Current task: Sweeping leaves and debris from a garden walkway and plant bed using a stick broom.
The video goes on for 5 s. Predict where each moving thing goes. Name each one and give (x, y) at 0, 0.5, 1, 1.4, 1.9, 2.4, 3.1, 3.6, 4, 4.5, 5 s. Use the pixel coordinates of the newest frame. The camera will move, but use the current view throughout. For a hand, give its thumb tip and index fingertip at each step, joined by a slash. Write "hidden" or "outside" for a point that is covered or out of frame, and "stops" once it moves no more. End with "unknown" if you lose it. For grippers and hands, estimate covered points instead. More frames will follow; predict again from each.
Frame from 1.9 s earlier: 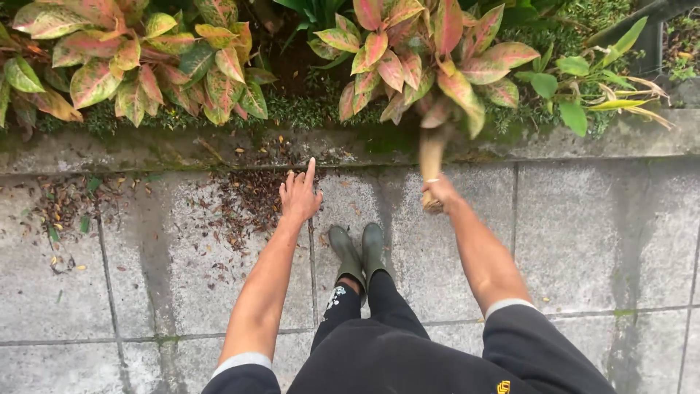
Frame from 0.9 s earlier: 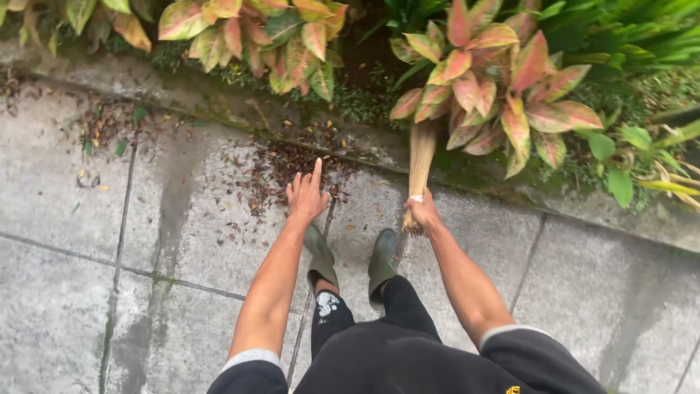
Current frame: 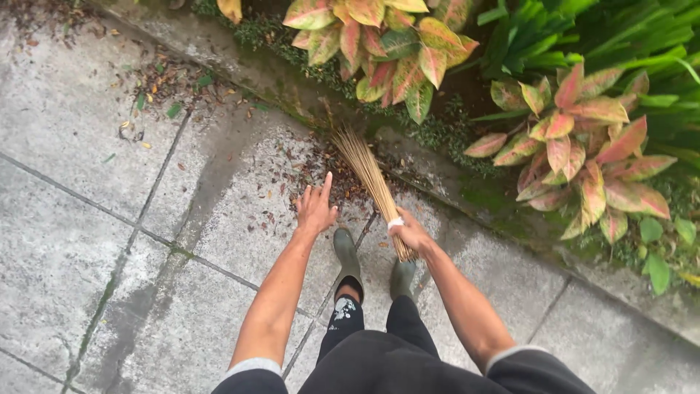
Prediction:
stick broom: (374, 188) (371, 168) (365, 148) (364, 136) (367, 131) (367, 158) (402, 171) (395, 143) (404, 192) (415, 203) (433, 205)
left hand: (336, 208)/(327, 170) (334, 200)/(320, 164) (328, 187)/(308, 152) (327, 183)/(305, 151) (326, 185)/(303, 153) (324, 183)/(304, 149) (330, 192)/(319, 153) (340, 203)/(329, 168) (348, 211)/(341, 173) (359, 212)/(355, 174) (356, 212)/(361, 174)
right hand: (391, 230)/(392, 207) (399, 213)/(400, 186) (388, 184)/(388, 160) (387, 167)/(388, 142) (394, 166)/(396, 143) (395, 189)/(398, 168) (404, 206)/(413, 186) (402, 181)/(407, 161) (421, 224)/(417, 203) (423, 236)/(426, 215) (431, 246)/(439, 228)

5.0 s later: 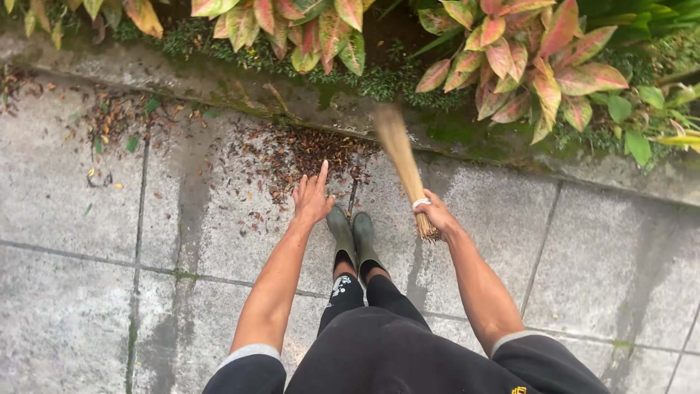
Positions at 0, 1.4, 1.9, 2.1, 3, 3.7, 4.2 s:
stick broom: (406, 169) (358, 176) (379, 173) (435, 217) (572, 341) (630, 322) (694, 262)
left hand: (333, 199)/(324, 162) (304, 223)/(289, 188) (325, 215)/(324, 176) (357, 220)/(369, 183) (491, 285)/(531, 266) (553, 258)/(572, 239) (611, 223)/(605, 217)
right hand: (415, 209)/(420, 189) (381, 199)/(379, 194) (400, 243)/(396, 238) (426, 280)/(425, 273) (526, 357)/(522, 341) (592, 358)/(581, 341) (674, 309)/(663, 304)

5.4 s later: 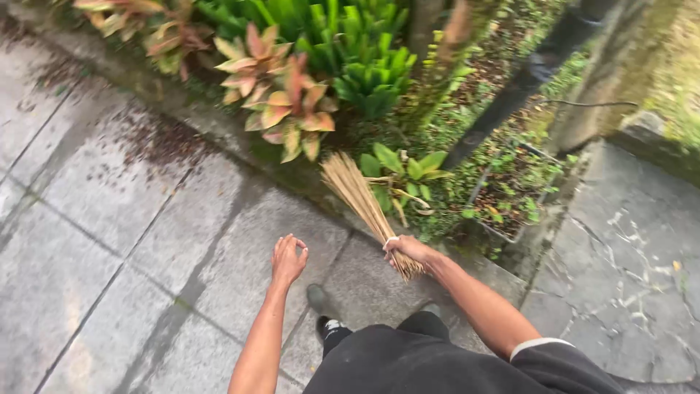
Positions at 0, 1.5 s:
stick broom: (370, 211) (390, 73)
left hand: (307, 250)/(303, 245) (278, 106)/(279, 97)
right hand: (385, 248)/(385, 252) (367, 106)/(376, 106)

